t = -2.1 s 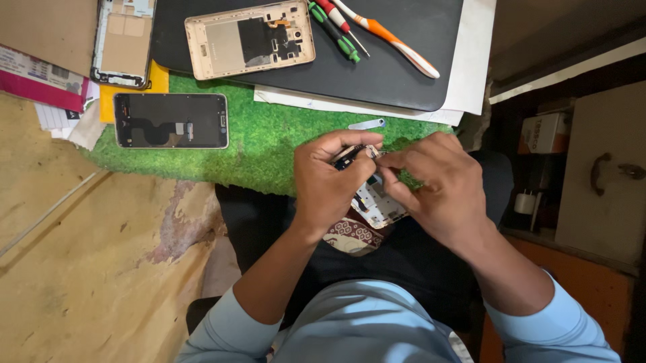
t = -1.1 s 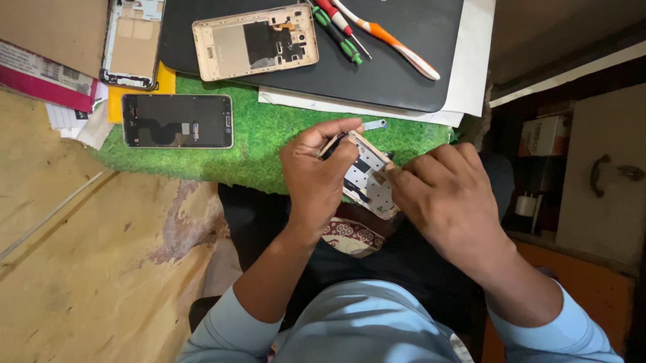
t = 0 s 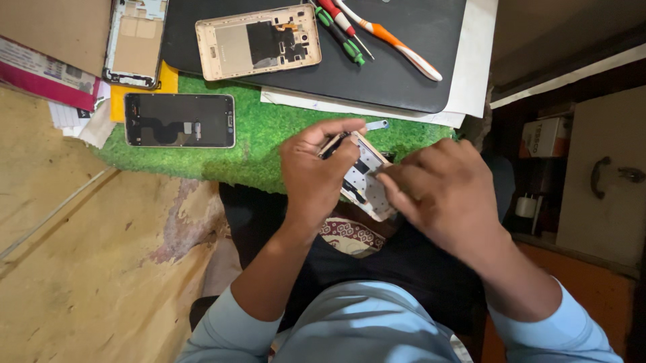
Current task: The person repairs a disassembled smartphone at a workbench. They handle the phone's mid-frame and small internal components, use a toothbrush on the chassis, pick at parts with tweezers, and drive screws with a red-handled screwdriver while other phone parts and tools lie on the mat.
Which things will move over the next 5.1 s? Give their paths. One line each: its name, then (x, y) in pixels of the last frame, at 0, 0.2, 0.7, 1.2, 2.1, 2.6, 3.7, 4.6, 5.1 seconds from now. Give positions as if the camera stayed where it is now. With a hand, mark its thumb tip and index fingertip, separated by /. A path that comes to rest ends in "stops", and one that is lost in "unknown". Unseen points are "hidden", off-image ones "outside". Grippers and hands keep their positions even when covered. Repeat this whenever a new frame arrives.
white and gold phone mid-frame: (363, 176) (375, 185) (375, 192) (370, 177) (413, 138) (408, 127) (377, 108) (370, 125) (373, 130)
black flex cable: (351, 189) (351, 189) (351, 189) (351, 189) (351, 189) (351, 189) (399, 118) (393, 125) (397, 122)
left hand: (352, 140)/(360, 121) (367, 150)/(374, 131) (370, 153)/(377, 137) (355, 137)/(359, 119) (386, 158)/(399, 140) (383, 154)/(396, 138) (359, 133)/(371, 122) (381, 146)/(373, 115) (383, 150)/(379, 124)
right hand: (387, 182)/(392, 173) (399, 154)/(396, 151) (402, 187)/(383, 167) (401, 196)/(381, 145) (440, 119)/(457, 85) (429, 133)/(443, 85) (392, 154)/(401, 140) (404, 139)/(417, 143) (422, 131)/(430, 129)

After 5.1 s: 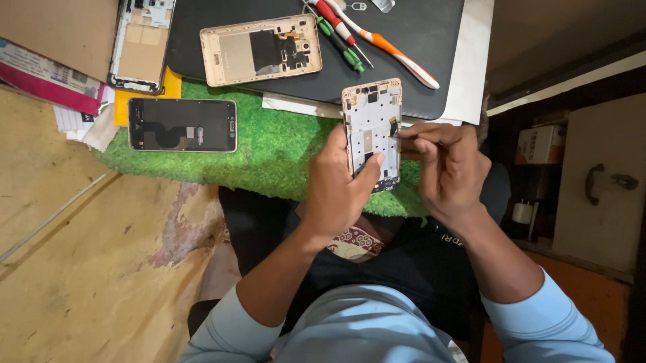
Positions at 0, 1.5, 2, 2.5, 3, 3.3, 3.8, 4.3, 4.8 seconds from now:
black flex cable: (396, 129) (407, 149) (375, 141) (370, 137) (355, 161) (388, 144) (383, 143) (355, 118) (345, 107)
orange and white toothbrush: (386, 45) (386, 45) (386, 45) (386, 45) (386, 45) (386, 45) (435, 24) (427, 79) (412, 107)
left hand: (382, 155)/(377, 130) (387, 161)/(385, 148) (380, 162)/(376, 152) (367, 151)/(364, 144) (373, 159)/(364, 147) (383, 155)/(383, 147) (371, 155)/(372, 147) (340, 133)/(343, 130) (327, 128)/(316, 128)
right hand: (420, 138)/(428, 136) (437, 134)/(427, 134) (413, 173)/(432, 146) (417, 162)/(428, 117) (375, 195)/(360, 175) (443, 90)/(414, 58) (462, 78)/(465, 43) (491, 96)/(476, 87) (483, 105)/(458, 94)

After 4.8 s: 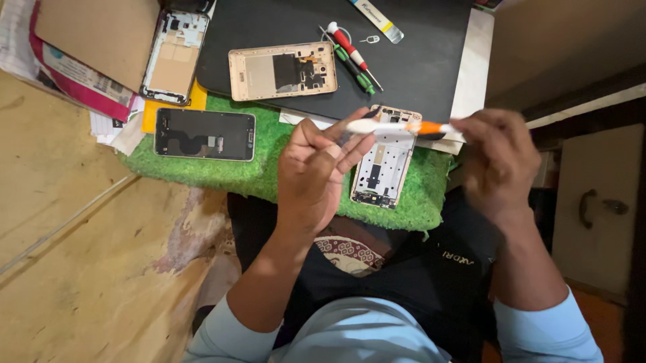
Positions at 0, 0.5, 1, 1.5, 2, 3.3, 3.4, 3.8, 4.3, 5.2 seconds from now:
black flex cable: (355, 125) (357, 133) (374, 146) (378, 145) (377, 147) (380, 148) (381, 148) (383, 171) (395, 173) (396, 175)
orange and white toothbrush: (417, 128) (468, 98) (450, 155) (464, 151) (478, 129) (476, 116) (458, 143) (434, 144) (449, 122) (498, 71)
left hand: (337, 144)/(326, 143) (338, 142)/(333, 143) (365, 161)/(360, 160) (369, 165)/(367, 161) (370, 165)/(367, 164) (372, 169)/(365, 167) (371, 168)/(367, 166) (378, 193)/(376, 193) (388, 202)/(378, 201) (388, 209)/(378, 207)
right hand: (482, 129)/(459, 118) (527, 109)/(515, 113) (478, 147)/(474, 142) (506, 140)/(510, 144) (515, 126)/(515, 128) (525, 124)/(526, 128) (503, 128)/(504, 135) (478, 135)/(481, 138) (484, 121)/(485, 124) (526, 100)/(525, 97)

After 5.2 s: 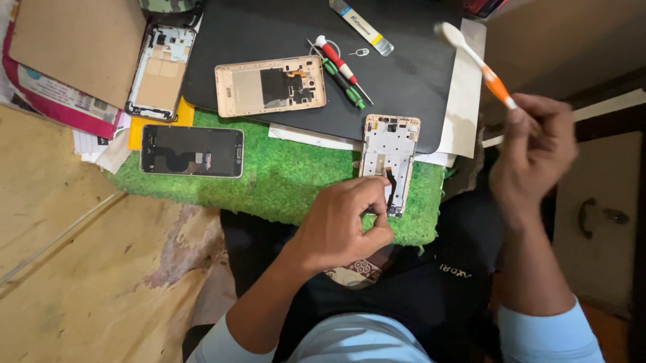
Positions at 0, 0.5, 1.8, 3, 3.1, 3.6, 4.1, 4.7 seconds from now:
black flex cable: (391, 188) (371, 182) (404, 214) (448, 195) (449, 196) (433, 199) (418, 198) (435, 207)
orange and white toothbrush: (492, 81) (406, 93) stops
left hand: (383, 222)/(372, 220) (359, 196)/(356, 191) (391, 220)/(401, 197) (388, 206)/(387, 203) (390, 206)/(388, 206) (394, 213)/(399, 206) (396, 208)/(400, 198) (397, 215)/(394, 210)
right hand: (521, 109)/(520, 106) (426, 136)/(432, 126) (417, 220)/(415, 213) (421, 204)/(433, 201) (428, 214)/(429, 209) (416, 213)/(416, 208) (414, 200)/(415, 193) (412, 208)/(410, 205)

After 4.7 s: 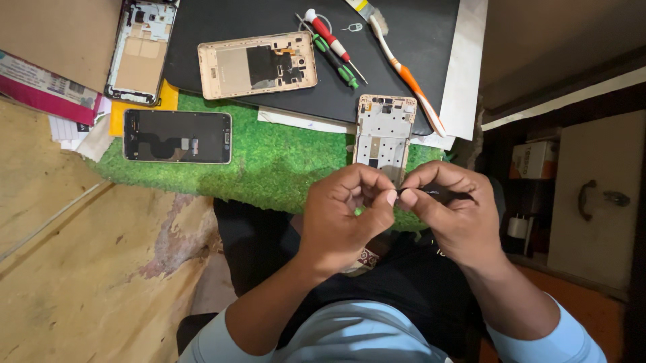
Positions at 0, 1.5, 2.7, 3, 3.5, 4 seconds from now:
black flex cable: (432, 192) (398, 184) (391, 185) (390, 185) (389, 189) (378, 180)
left hand: (393, 200)/(390, 196) (390, 185)/(392, 174) (380, 188)/(392, 180) (385, 190)/(388, 168) (384, 193)/(388, 180) (373, 179)/(383, 173)
right hand: (408, 194)/(407, 191) (401, 189)/(402, 180) (397, 189)/(394, 181) (398, 195)/(402, 184) (398, 195)/(401, 189) (430, 127)/(439, 106)

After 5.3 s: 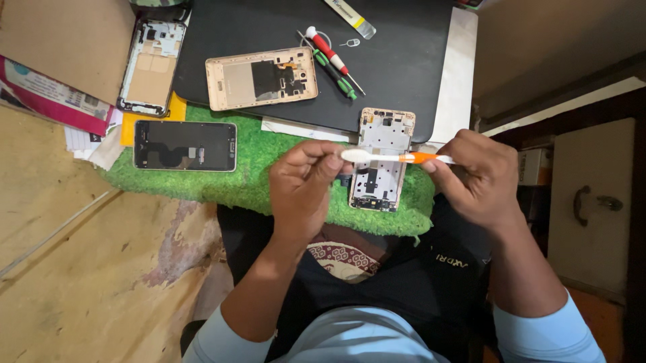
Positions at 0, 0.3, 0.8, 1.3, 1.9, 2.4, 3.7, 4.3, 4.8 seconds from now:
black flex cable: (340, 166) (342, 180) (340, 173) (334, 174) (326, 155) (329, 158) (339, 170) (374, 183) (353, 156)
orange and white toothbrush: (412, 157) (427, 124) (488, 107) (453, 120) (403, 150) (403, 142) (395, 193) (428, 162) (428, 152)
left hand: (335, 161)/(340, 151) (325, 142)/(327, 136) (347, 161)/(343, 144) (344, 174)/(329, 172) (332, 158)/(334, 141) (335, 161)/(340, 148) (329, 164)/(332, 158) (364, 189)/(339, 146) (352, 163)/(362, 148)
right hand: (427, 161)/(440, 164) (445, 130)/(443, 139) (474, 124)/(468, 124) (450, 130)/(446, 126) (429, 161)/(406, 140) (431, 153)/(413, 132) (374, 208)/(382, 192) (406, 183)/(404, 180) (433, 162)/(404, 148)

